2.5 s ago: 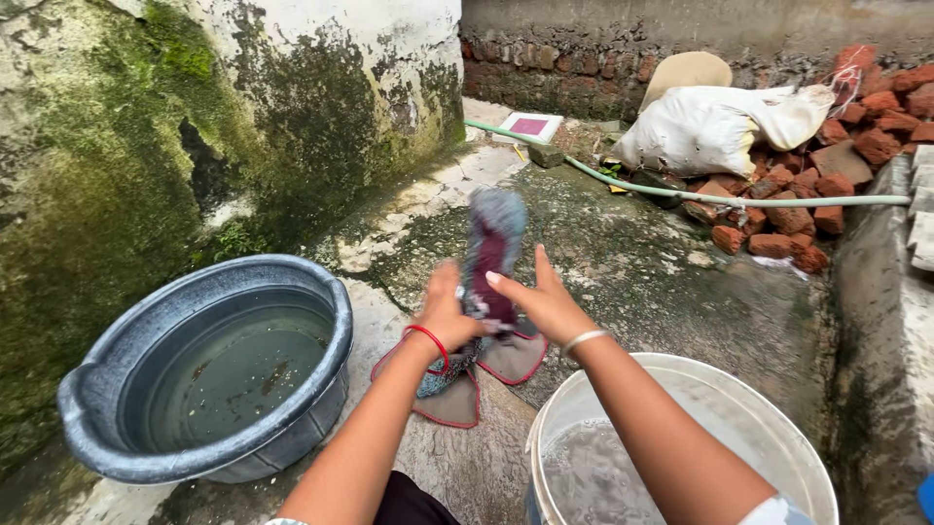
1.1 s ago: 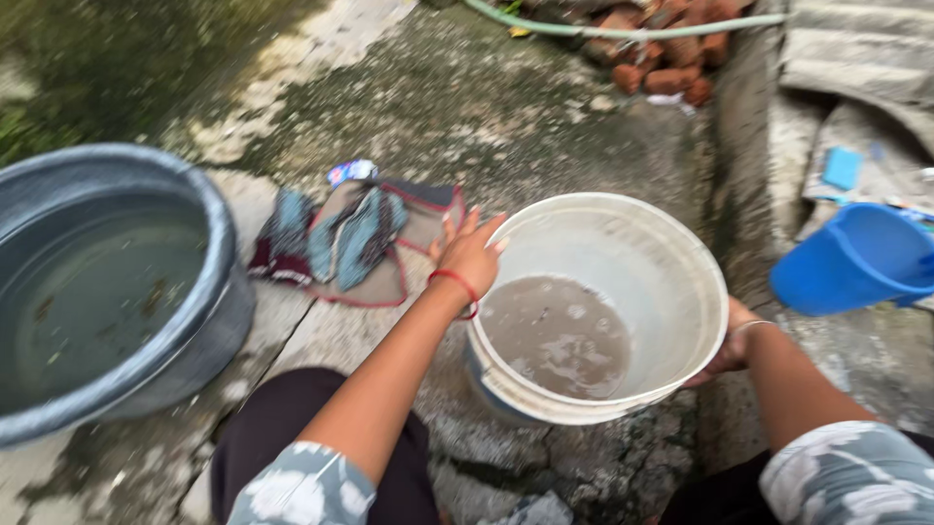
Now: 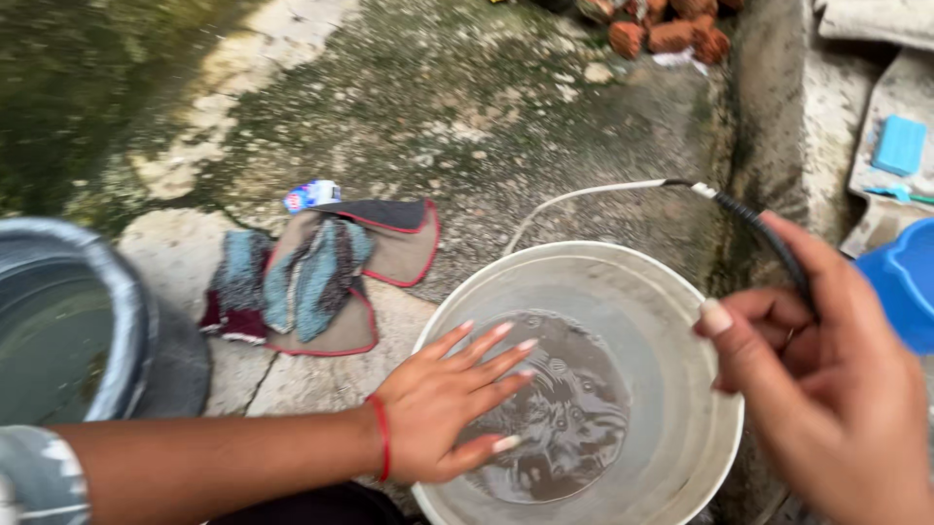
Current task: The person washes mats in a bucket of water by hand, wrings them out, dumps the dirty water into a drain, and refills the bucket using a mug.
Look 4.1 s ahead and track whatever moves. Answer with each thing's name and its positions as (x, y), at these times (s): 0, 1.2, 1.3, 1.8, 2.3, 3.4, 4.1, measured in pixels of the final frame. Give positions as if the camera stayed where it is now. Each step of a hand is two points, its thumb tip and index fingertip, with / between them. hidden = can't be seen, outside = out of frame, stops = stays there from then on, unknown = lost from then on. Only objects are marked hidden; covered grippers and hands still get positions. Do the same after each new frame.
white bucket with blue label: (581, 391) (899, 38) outside hidden hidden hidden hidden
left hand: (500, 446)/(524, 373) (742, 189)/(673, 163) (709, 169)/(661, 146) outside unknown
right hand: (723, 326)/(778, 231) (788, 249)/(763, 230) (815, 211)/(787, 198) outside unknown

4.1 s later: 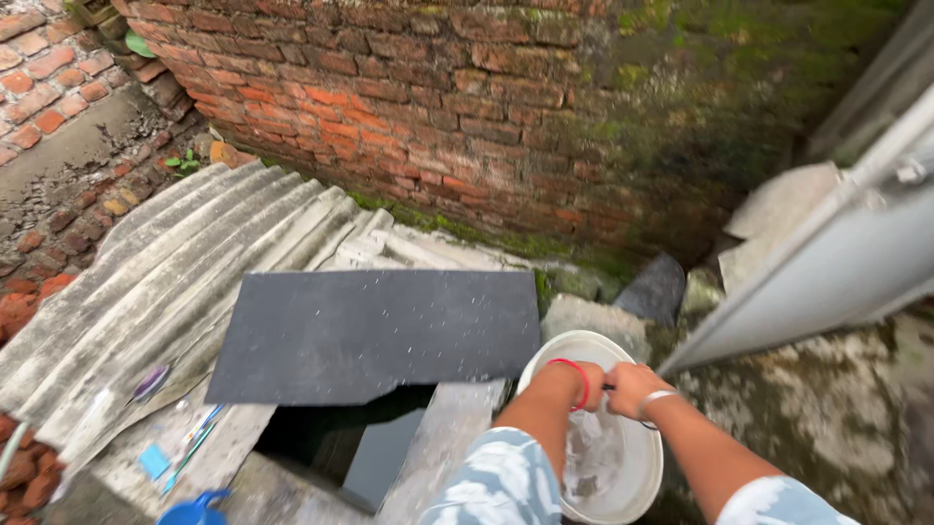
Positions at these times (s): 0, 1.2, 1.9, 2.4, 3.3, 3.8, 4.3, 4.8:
white bucket with blue label: (591, 427) (635, 313) (632, 302) (638, 312) (614, 294) (628, 289) (634, 294) (639, 282)
left hand: (587, 407)/(594, 401) (620, 342)/(623, 340) (585, 352)/(596, 331) (602, 360)/(600, 364) (587, 303)/(587, 308) (582, 299)/(559, 307) (596, 318)/(572, 347) (599, 300)/(576, 331)
right hand: (614, 406)/(606, 394) (641, 335)/(643, 332) (636, 360)/(631, 346) (627, 372)/(627, 377) (622, 333)/(619, 327) (640, 274)/(642, 262) (662, 253)/(681, 248) (677, 249)/(705, 241)

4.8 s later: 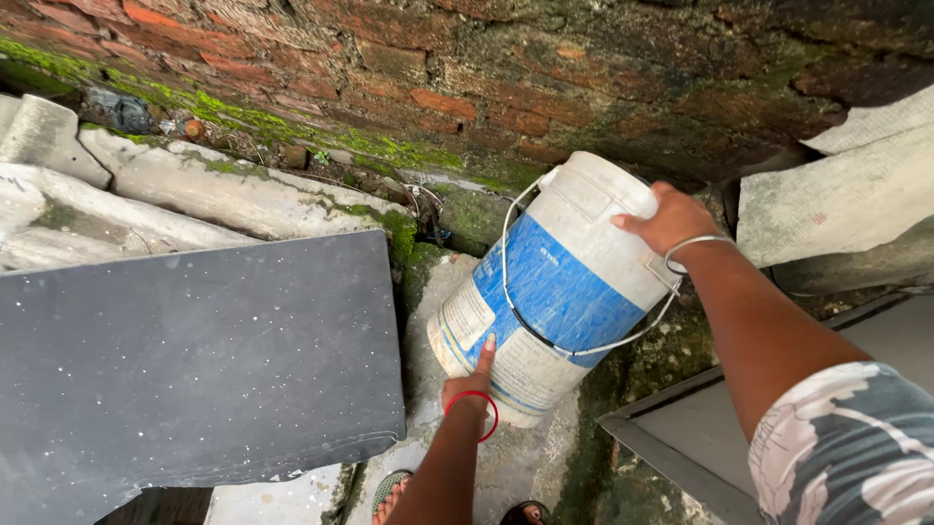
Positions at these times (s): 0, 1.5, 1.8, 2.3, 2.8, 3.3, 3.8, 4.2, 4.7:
white bucket with blue label: (555, 292) (537, 287) (545, 289) (561, 283) (537, 314) (507, 349) outside hidden hidden
left hand: (492, 341)/(466, 388) (457, 341)/(442, 366) (474, 347)/(456, 374) (495, 325)/(457, 346) (427, 348)/(387, 372) (284, 375)/(297, 412) outside unknown
right hand: (614, 223)/(657, 190) (625, 210)/(654, 193) (652, 203)/(679, 185) (707, 203)/(726, 197) (703, 221)/(723, 215) (670, 228)/(682, 152) unknown

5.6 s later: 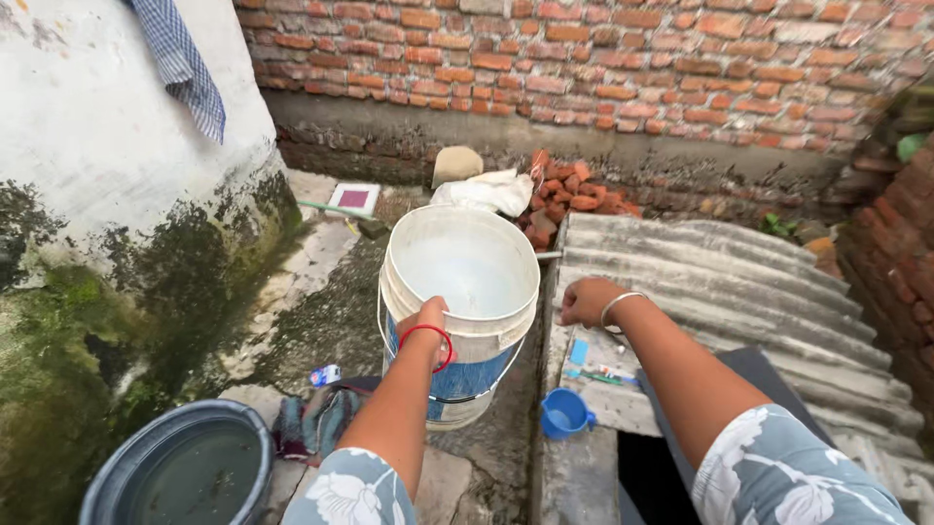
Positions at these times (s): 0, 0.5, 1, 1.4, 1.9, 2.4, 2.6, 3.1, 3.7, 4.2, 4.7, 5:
white bucket with blue label: (455, 314) (430, 323) (433, 339) (451, 386) (424, 400) (451, 406) (462, 410) stops
blue plastic mug: (565, 414) (565, 414) (565, 414) (565, 414) (520, 434) (541, 431) (541, 431) (542, 459) (606, 485) outside outside outside
left hand: (444, 308)/(440, 322) (412, 320)/(407, 332) (420, 366)/(411, 375) (436, 415)/(412, 418) (456, 439)/(448, 421) (462, 434)/(469, 429) (466, 447)/(471, 443) (449, 454)/(445, 424) (459, 440)/(465, 425) (568, 487)/(585, 467) (574, 503)/(586, 476) (575, 499)/(589, 477)
right hand: (561, 324)/(572, 318) (505, 327)/(520, 332) (468, 340)/(493, 335) (485, 399)/(500, 384) (537, 409)/(545, 398) (573, 435)/(589, 433) (573, 436)/(578, 445) (578, 437)/(589, 445) (641, 467)/(658, 479) outside outside outside

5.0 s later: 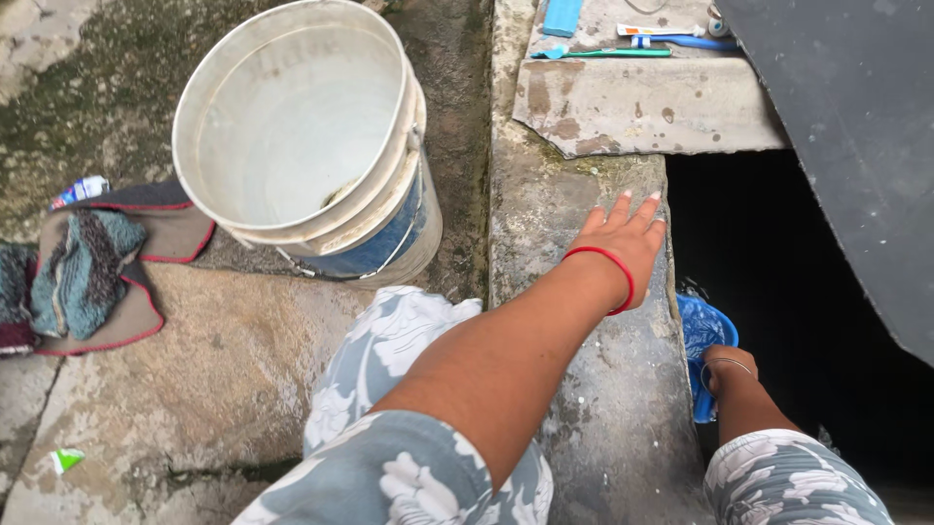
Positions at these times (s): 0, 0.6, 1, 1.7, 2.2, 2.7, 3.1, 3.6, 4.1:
white bucket with blue label: (309, 143) (309, 143) (309, 143) (309, 143) (337, 159) (287, 169) (252, 186) (164, 86) (264, 121)
blue plastic mug: (703, 350) (752, 163) (284, 40) outside (470, 123) (32, 270) stops
left hand: (633, 280)/(659, 220) (437, 177)/(402, 102) (345, 188)/(330, 162) (320, 190)/(323, 181) (334, 250)/(317, 229) (245, 90)/(216, 83) (26, 149)/(27, 163) (39, 192)/(91, 187) (131, 168)/(137, 168)
right hand: (704, 355)/(718, 367) (844, 167)/(860, 161) outside outside (672, 112)/(684, 123) (489, 134)/(519, 126) (356, 106)/(389, 117) outside (327, 29)/outside

